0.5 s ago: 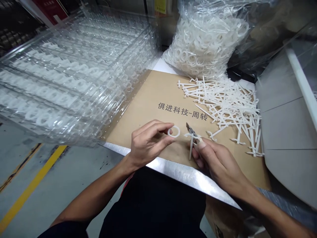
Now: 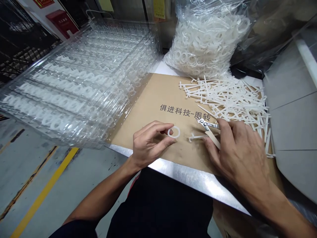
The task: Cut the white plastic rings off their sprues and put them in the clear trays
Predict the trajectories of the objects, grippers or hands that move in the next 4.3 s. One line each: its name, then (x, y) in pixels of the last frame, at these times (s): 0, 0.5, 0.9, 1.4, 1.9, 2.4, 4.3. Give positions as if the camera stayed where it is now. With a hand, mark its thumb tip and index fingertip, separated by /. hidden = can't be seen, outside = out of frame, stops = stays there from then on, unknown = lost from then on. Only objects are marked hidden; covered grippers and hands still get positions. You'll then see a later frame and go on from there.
metal cutting pliers: (209, 130) (196, 138) (188, 150) (188, 146) (189, 146) (188, 145) (193, 136)
left hand: (177, 138)/(175, 127) (178, 141)/(174, 129) (177, 142)/(172, 129) (176, 141)/(169, 127) (177, 144)/(170, 129) (176, 141)/(170, 127) (74, 30)/(79, 29)
right hand: (207, 137)/(217, 121) (195, 145)/(201, 131) (189, 157)/(189, 140) (189, 152)/(189, 136) (189, 152)/(189, 137) (190, 152)/(189, 136) (195, 141)/(199, 126)

